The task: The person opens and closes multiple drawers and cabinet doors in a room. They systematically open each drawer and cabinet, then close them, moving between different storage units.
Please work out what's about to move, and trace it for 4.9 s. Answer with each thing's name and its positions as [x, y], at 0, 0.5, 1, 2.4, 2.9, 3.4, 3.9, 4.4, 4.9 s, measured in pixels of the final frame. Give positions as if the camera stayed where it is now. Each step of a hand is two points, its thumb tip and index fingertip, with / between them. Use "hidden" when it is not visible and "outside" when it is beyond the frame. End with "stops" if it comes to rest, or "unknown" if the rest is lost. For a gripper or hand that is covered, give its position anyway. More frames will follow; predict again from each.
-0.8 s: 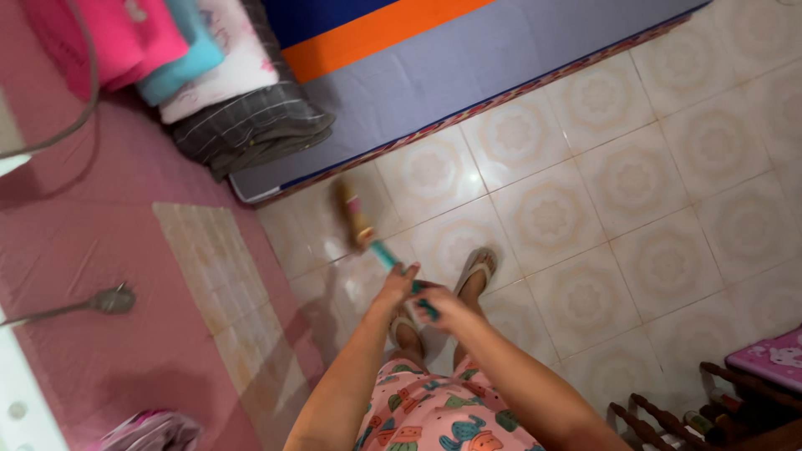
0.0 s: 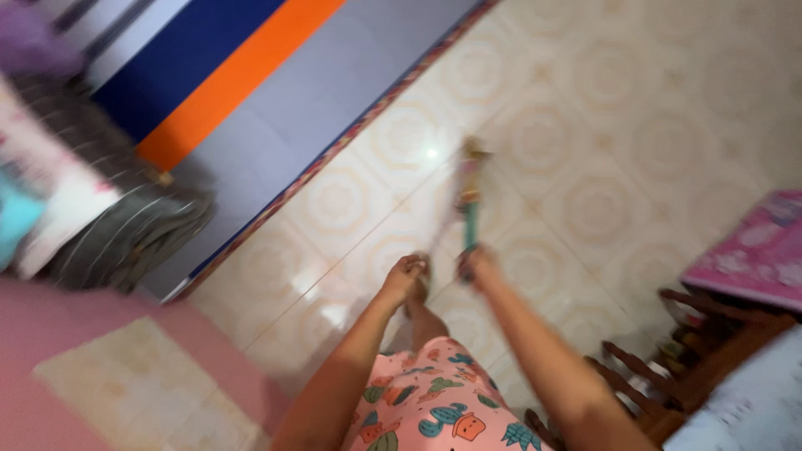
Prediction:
broom with green handle: [471, 198] [474, 207] [415, 176] [533, 19] [618, 30] [721, 71] [757, 83] [631, 304] [746, 286]
left hand: [422, 266]/[418, 256] [464, 242]/[454, 237] [461, 225]/[441, 237] [542, 73]/[536, 77] [632, 93]/[607, 111] [668, 62]/[644, 74] [681, 150]/[648, 152] [664, 203]/[644, 194] [681, 300]/[657, 291]
right hand: [467, 242]/[460, 254] [478, 245]/[478, 247] [426, 245]/[426, 239] [550, 49]/[553, 51] [614, 116]/[613, 118] [677, 119]/[687, 113] [684, 138]/[686, 139] [612, 265]/[610, 267] [675, 305]/[676, 301]

